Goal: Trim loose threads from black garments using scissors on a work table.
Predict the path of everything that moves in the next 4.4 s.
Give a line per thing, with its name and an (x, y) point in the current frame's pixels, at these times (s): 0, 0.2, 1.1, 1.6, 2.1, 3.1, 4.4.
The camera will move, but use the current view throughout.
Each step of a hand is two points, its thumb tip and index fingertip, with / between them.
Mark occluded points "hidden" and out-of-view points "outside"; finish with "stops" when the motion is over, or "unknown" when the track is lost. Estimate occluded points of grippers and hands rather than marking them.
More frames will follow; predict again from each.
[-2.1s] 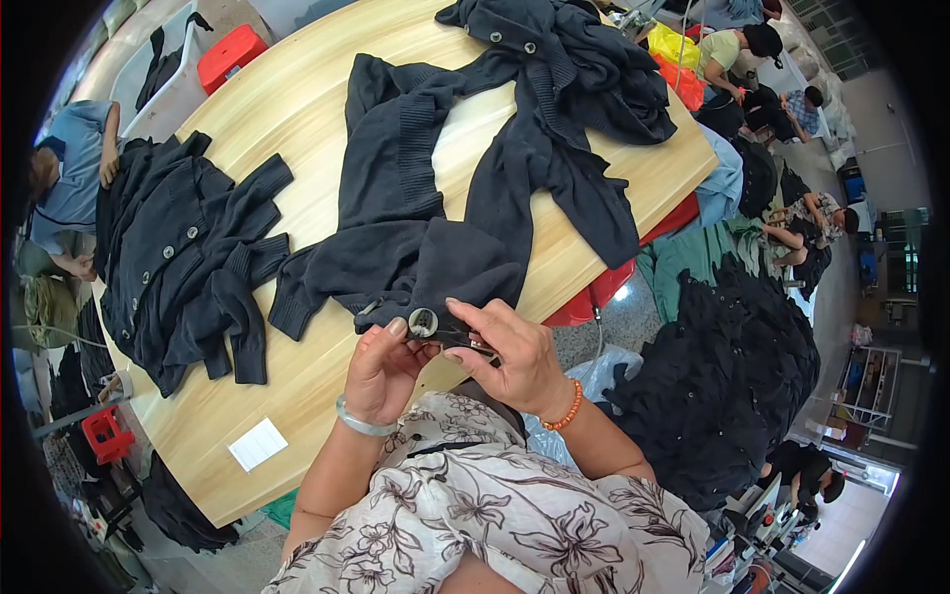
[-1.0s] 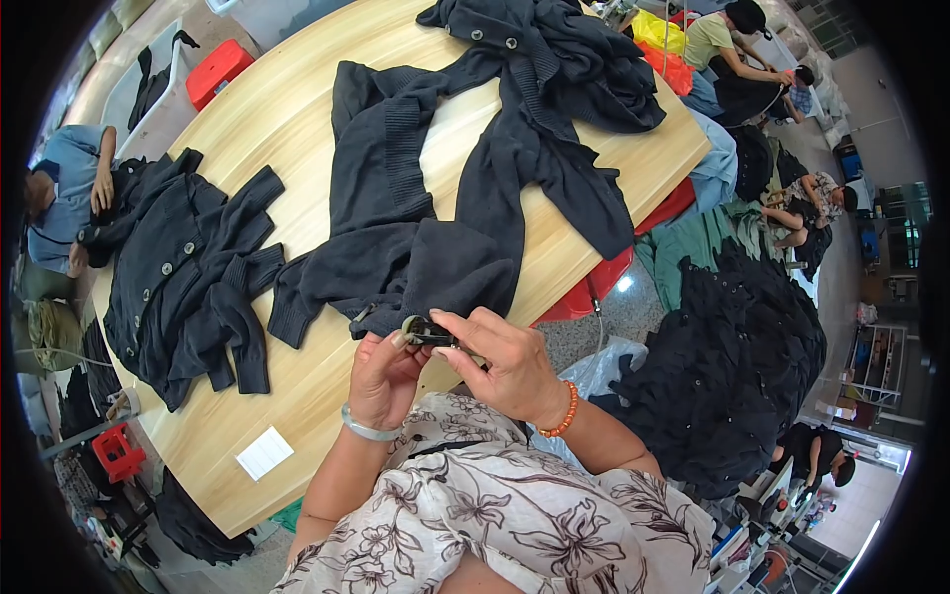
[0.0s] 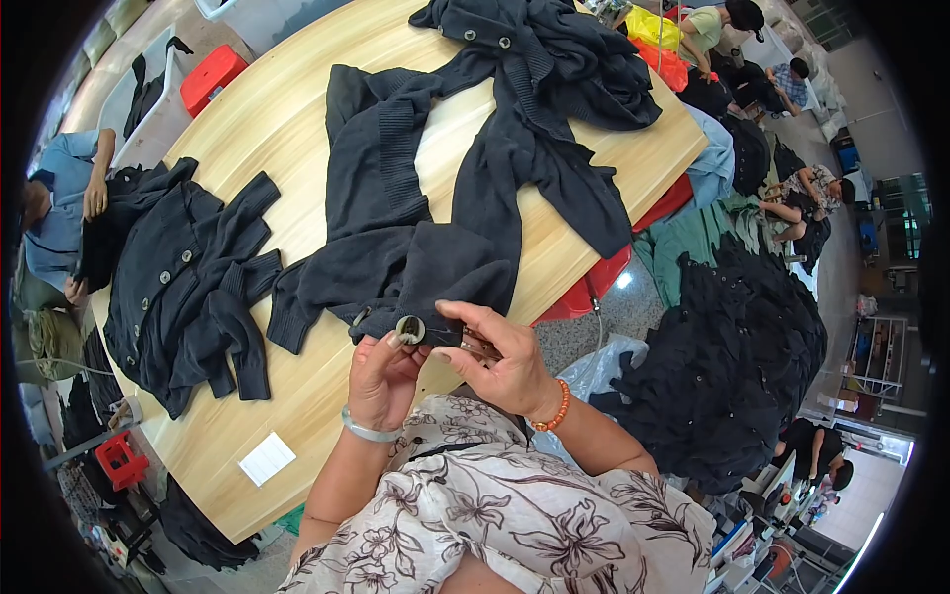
small black thread snips: (477, 345) (450, 334) (474, 337) (455, 322) (446, 317) (430, 356) (479, 329)
left hand: (393, 334)/(403, 320) (400, 338)/(408, 320) (393, 330)/(405, 322) (411, 334)/(419, 317) (416, 338)/(412, 317) (402, 330)/(413, 319) (387, 341)/(419, 313)
right hand: (448, 348)/(445, 303) (430, 344)/(423, 311) (441, 346)/(442, 306) (434, 329)/(434, 299) (428, 324)/(422, 293) (451, 336)/(434, 323) (452, 345)/(455, 305)

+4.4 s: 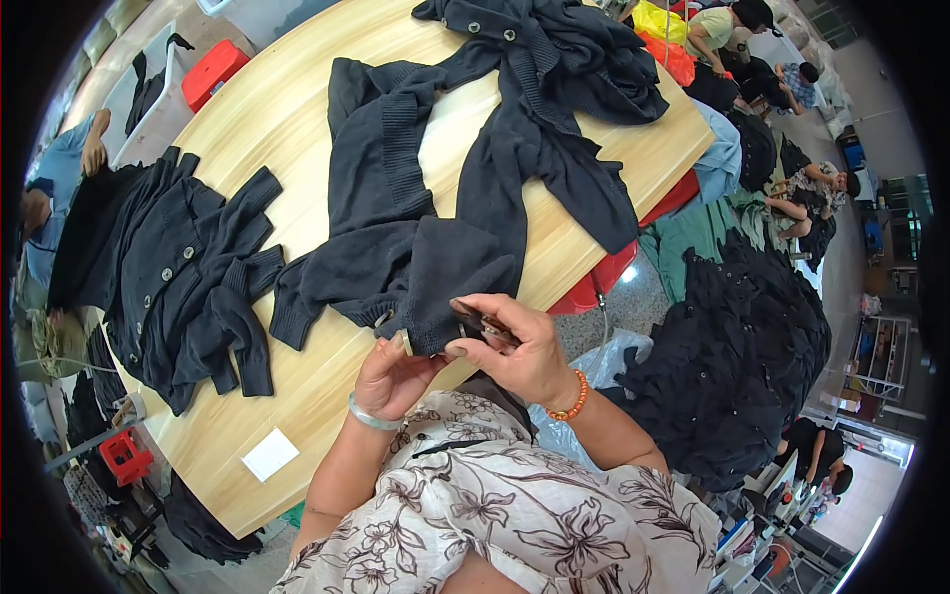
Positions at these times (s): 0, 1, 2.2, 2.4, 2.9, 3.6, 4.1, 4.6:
small black thread snips: (484, 328) (491, 320) (523, 270) (457, 325) (469, 312) (471, 327) (463, 334) (463, 339)
left hand: (391, 339)/(423, 310) (382, 335)/(419, 309) (404, 323)/(427, 314) (364, 307)/(382, 294) (423, 329)/(437, 317) (410, 320)/(414, 323) (411, 321)/(424, 311) (414, 325)/(424, 311)
right hand: (457, 344)/(459, 303) (465, 322)/(469, 320) (488, 278)/(487, 264) (440, 336)/(435, 293) (446, 316)/(436, 303) (448, 340)/(444, 303) (469, 349)/(469, 310) (473, 351)/(473, 318)

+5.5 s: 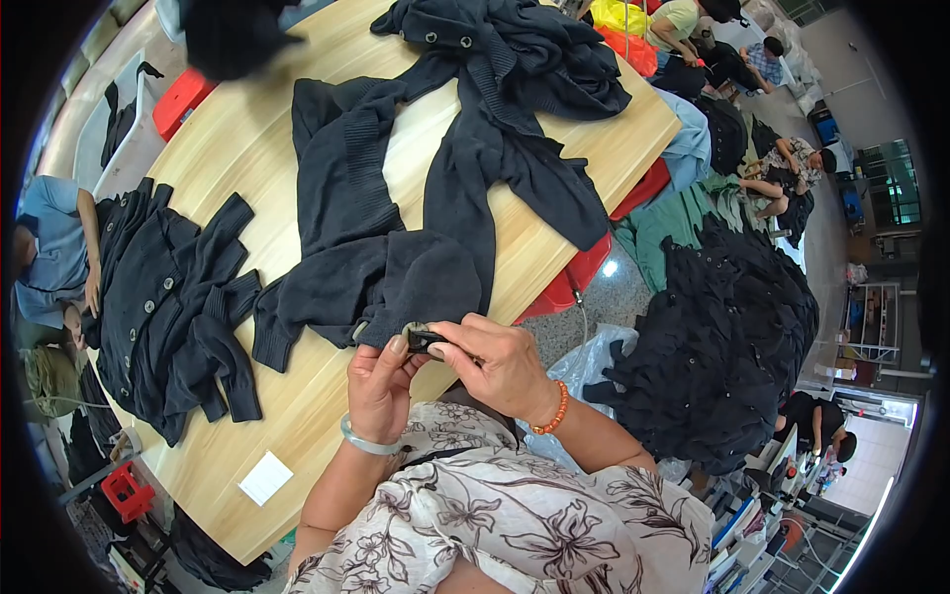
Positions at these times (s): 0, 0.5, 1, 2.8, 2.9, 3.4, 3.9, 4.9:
black buttoned cardigan: (371, 255) (411, 284) (411, 286) (386, 324) (385, 325) (388, 318) (395, 313) (386, 315)
small black thread snips: (432, 342) (439, 338) (472, 340) (484, 315) (481, 318) (486, 315) (491, 310) (481, 305)
right hand: (444, 349)/(435, 323) (446, 349)/(442, 318) (455, 344)/(451, 317) (450, 330)/(455, 322) (451, 331)/(457, 324) (451, 327)/(458, 318) (454, 321)/(462, 314) (448, 318)/(455, 311)

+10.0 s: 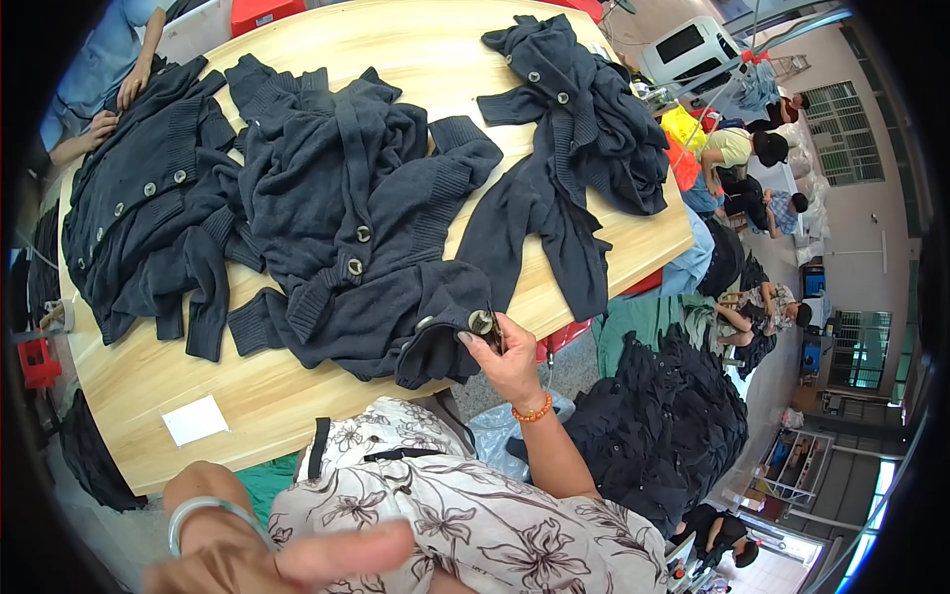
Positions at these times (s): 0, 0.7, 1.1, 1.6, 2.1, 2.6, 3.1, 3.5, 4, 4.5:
black buttoned cardigan: (408, 313) (411, 315) (410, 314) (415, 312) (417, 303) (408, 307) (402, 304) (429, 317) (422, 313) (420, 305)
small black thread snips: (496, 333) (496, 339) (499, 340) (501, 339) (487, 342) (490, 336) (467, 350) (459, 383) (448, 382) (444, 374)
left hand: outside/(354, 574) outside (272, 520)/outside unknown
right hand: (463, 335)/(472, 332) (466, 340)/(474, 337) (468, 340)/(476, 339) (468, 339)/(477, 338) (459, 343)/(466, 336) (460, 339)/(467, 332) (442, 358)/(451, 345) (428, 406)/(439, 370) (430, 392)/(426, 366) (430, 374)/(436, 359)

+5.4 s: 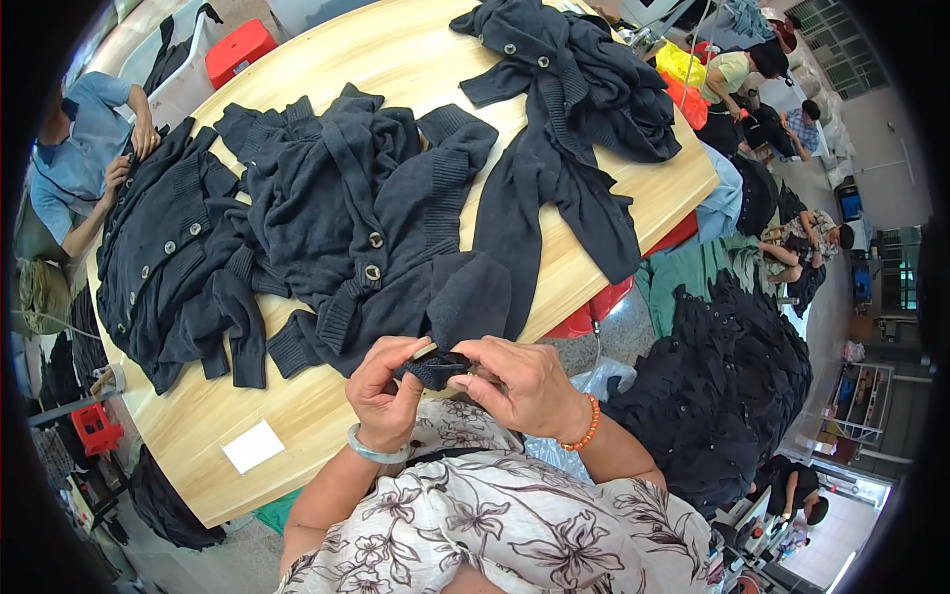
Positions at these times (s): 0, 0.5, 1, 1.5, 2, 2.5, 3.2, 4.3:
small black thread snips: (457, 365) (488, 363) (468, 361) (487, 350) (479, 385) (485, 356) (468, 347) (454, 326)
left hand: (427, 367)/(422, 344) (432, 367)/(427, 346) (434, 368)/(429, 344) (425, 364)/(436, 336) (424, 361)/(423, 332) (417, 350)/(414, 333) (431, 361)/(420, 355) (355, 310)/(342, 298)
right hand: (460, 381)/(458, 350) (470, 370)/(475, 347) (471, 373)/(478, 357) (455, 360)/(446, 341) (453, 389)/(449, 376) (447, 367)/(449, 335) (447, 358)/(445, 337) (432, 334)/(434, 321)

